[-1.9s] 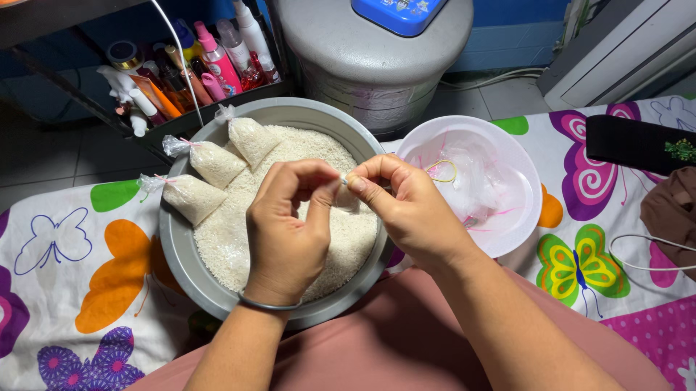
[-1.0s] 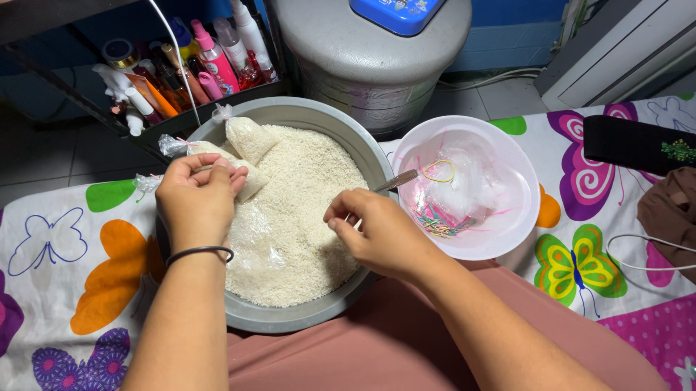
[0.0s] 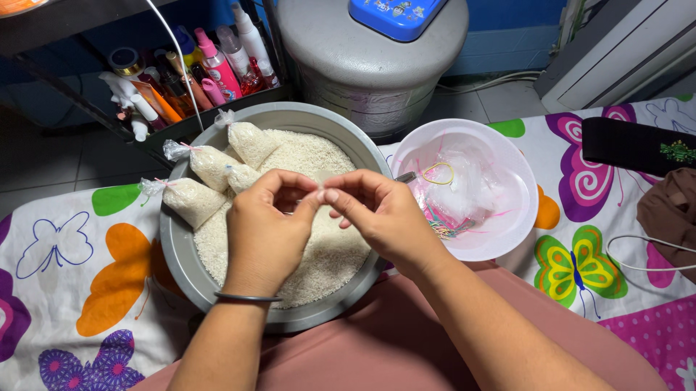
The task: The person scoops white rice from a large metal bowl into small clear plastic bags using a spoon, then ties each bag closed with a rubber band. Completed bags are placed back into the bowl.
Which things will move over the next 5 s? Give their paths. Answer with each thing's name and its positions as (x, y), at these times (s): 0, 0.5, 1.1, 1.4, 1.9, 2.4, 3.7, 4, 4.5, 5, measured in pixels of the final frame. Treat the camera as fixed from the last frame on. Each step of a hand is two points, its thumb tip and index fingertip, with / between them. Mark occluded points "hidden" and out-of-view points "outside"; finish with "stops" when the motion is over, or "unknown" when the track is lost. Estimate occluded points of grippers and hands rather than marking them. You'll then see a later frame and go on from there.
small clear plastic rice bag: (320, 200) (328, 193) (289, 189) (278, 186) (275, 196) (277, 197) (284, 198) (280, 197) (290, 197) (295, 200)
metal spoon: (402, 179) (402, 179) (402, 179) (355, 196) (349, 236) (361, 188) (334, 168) (357, 181) (379, 175) (323, 176)
left hand: (320, 193)/(312, 191) (329, 200)/(313, 196) (280, 187)/(298, 182) (270, 181)/(286, 174) (277, 188)/(293, 180) (279, 189)/(294, 182) (303, 200)/(303, 175) (296, 197)/(298, 173) (303, 203)/(307, 178) (311, 205)/(313, 177)
right hand: (331, 198)/(325, 192) (337, 191)/(333, 196) (375, 191)/(385, 155) (356, 201)/(353, 189) (357, 192)/(358, 199) (374, 159)/(370, 168) (380, 141)/(375, 142) (377, 162)/(369, 168) (420, 138)/(410, 145) (352, 143)/(356, 147)

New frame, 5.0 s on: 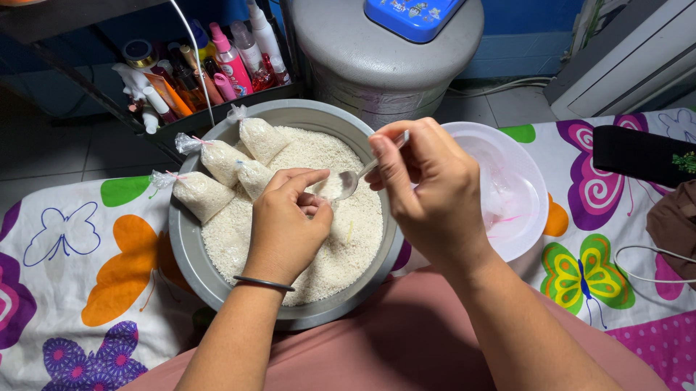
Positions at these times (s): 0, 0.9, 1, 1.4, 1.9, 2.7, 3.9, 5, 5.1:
small clear plastic rice bag: (328, 193) (308, 183) (310, 185) (324, 192) (320, 187) (309, 183) (318, 188) (326, 195) (327, 195)
metal spoon: (368, 168) (380, 176) (385, 169) (381, 159) (377, 151) (368, 185) (375, 161) (378, 166) (372, 170)
left hand: (326, 202)/(329, 174) (303, 191)/(304, 164) (307, 193)/(306, 165) (324, 198)/(326, 168) (317, 194)/(316, 165) (301, 193)/(299, 161) (314, 198)/(312, 169) (326, 204)/(326, 173) (325, 204)/(325, 173)
right hand: (375, 141)/(378, 145) (419, 140)/(401, 154) (433, 133)/(414, 146) (432, 111)/(412, 127) (413, 119)/(406, 124) (395, 150)/(381, 166) (389, 149)/(382, 150) (418, 125)/(401, 141) (400, 132)/(390, 151)

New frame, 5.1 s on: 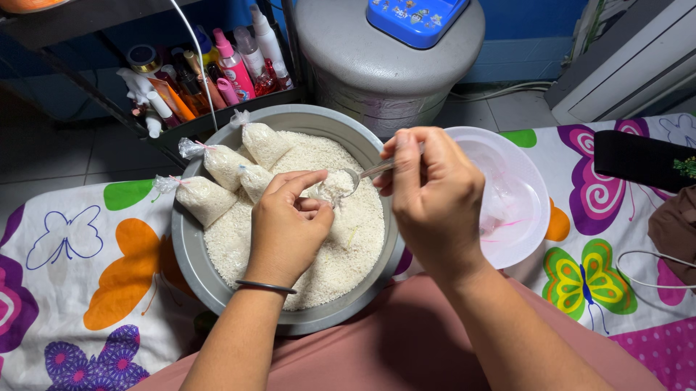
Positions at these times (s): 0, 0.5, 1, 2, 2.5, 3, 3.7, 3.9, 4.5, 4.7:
metal spoon: (373, 172) (341, 179) (377, 171) (375, 169) (381, 164) (396, 179) (384, 156) (390, 175) (419, 169) (419, 169)
left hand: (326, 206)/(327, 175) (324, 204)/(325, 172) (315, 203)/(313, 171) (325, 202)/(322, 169) (316, 199)/(314, 167) (321, 203)/(319, 169) (321, 202)/(319, 169) (320, 202)/(319, 171) (323, 206)/(326, 191) (321, 209)/(333, 197)
right hand: (402, 134)/(392, 153) (350, 166)/(355, 167) (390, 157)/(385, 161) (410, 126)/(395, 141) (405, 138)/(400, 147) (443, 133)/(428, 150) (415, 133)/(411, 141) (412, 142)/(407, 147) (347, 203)/(340, 195) (349, 206)/(349, 196)

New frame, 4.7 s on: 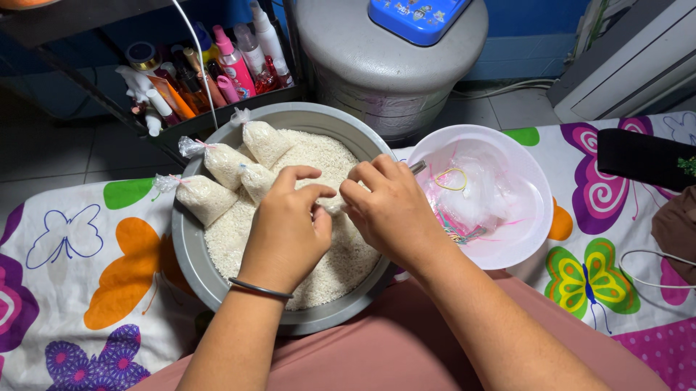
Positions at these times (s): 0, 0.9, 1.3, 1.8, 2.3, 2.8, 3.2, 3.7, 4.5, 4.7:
small clear plastic rice bag: (332, 203) (337, 203) (321, 189) (325, 191) (338, 183) (346, 172) (325, 188) (310, 206) (355, 221) (356, 222)
yellow rubber band: hidden hidden hidden hidden hidden hidden hidden (356, 229) (350, 205) (354, 206)
left hand: (320, 209)/(331, 197) (343, 214)/(341, 163) (301, 160)/(320, 176) (294, 163)/(319, 173) (300, 157)/(326, 168) (315, 159)/(315, 154) (306, 179)/(312, 171) (304, 200)/(306, 196) (346, 221)/(347, 207) (348, 218)/(351, 207)
right hand: (348, 206)/(347, 197) (348, 196)/(347, 185) (335, 219)/(344, 172) (324, 231)/(341, 180) (343, 199)/(334, 168) (355, 198)/(346, 156) (362, 204)/(358, 190) (360, 230)/(356, 224) (360, 205)/(353, 197) (363, 210)/(352, 203)

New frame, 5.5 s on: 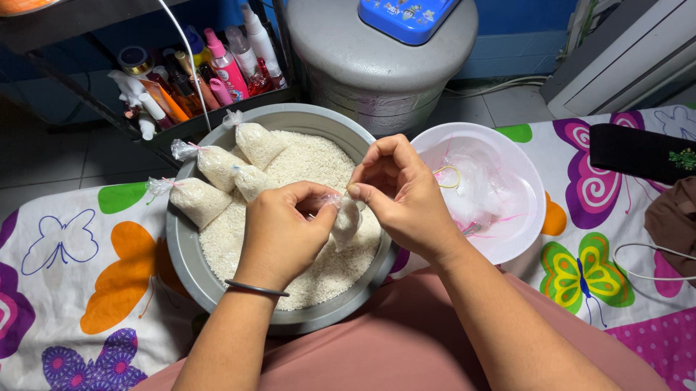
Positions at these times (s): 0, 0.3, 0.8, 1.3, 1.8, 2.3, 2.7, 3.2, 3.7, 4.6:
small clear plastic rice bag: (344, 217) (340, 216) (335, 203) (337, 203) (337, 201) (349, 203) (342, 204) (313, 212) (341, 214) (345, 212)
yellow rubber band: (345, 197) (334, 200) (324, 190) (336, 186) (345, 190) (358, 187) (344, 185) (311, 205) (345, 186) (343, 184)
left hand: (335, 204)/(334, 198) (326, 198)/(327, 197) (322, 193)/(324, 189) (330, 192)/(325, 185) (340, 195)/(337, 187) (347, 199)/(348, 182) (336, 184)/(334, 181) (298, 170)/(296, 167) (343, 186)/(342, 177) (335, 190)/(339, 187)
right hand: (352, 188)/(367, 164) (342, 210)/(344, 193) (329, 207)/(333, 197) (343, 192)/(344, 183) (351, 194)/(350, 193) (362, 189)/(353, 194) (347, 193)/(344, 197) (335, 228)/(329, 222) (343, 196)/(338, 193) (349, 201)/(344, 185)

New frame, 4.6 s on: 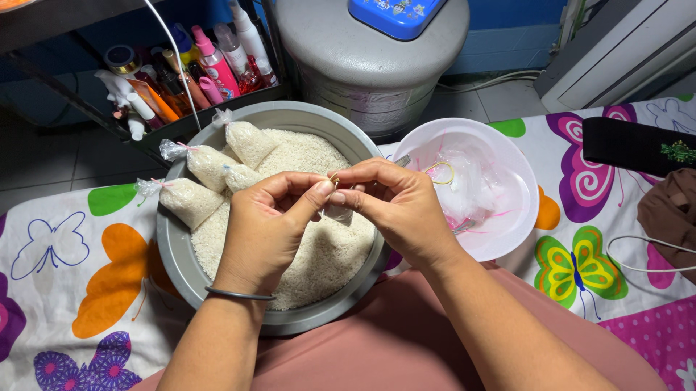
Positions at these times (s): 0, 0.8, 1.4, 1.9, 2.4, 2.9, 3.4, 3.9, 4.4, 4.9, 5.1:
small clear plastic rice bag: (336, 209) (340, 206) (347, 205) (352, 206) (329, 216) (229, 200) (230, 206) (218, 196) stops
empty clear plastic bag: (224, 258) (224, 258) (224, 258) (224, 258) (224, 258) (224, 258) (268, 267) (291, 205) (315, 194) (324, 196) (325, 193)
yellow rubber band: (334, 180) (334, 181) (341, 183) (352, 178) (323, 196) hidden hidden hidden hidden hidden hidden
left hand: (325, 187)/(330, 184) (327, 192)/(328, 185) (337, 189)/(333, 186) (339, 196)/(346, 180) (315, 173)/(307, 168) (203, 166)/(195, 163) (199, 172)/(187, 169) (260, 165)/(287, 181) (292, 192)/(295, 188) (315, 184)/(309, 187) (315, 180)/(316, 182)
right hand: (340, 197)/(335, 182) (344, 193)/(343, 184) (354, 186)/(350, 183) (351, 181)/(343, 187) (337, 198)/(339, 197) (337, 210)/(337, 207) (293, 301)/(284, 295) (324, 207)/(318, 196) (341, 198)/(336, 188) (317, 203)/(320, 185) (321, 201)/(318, 191)

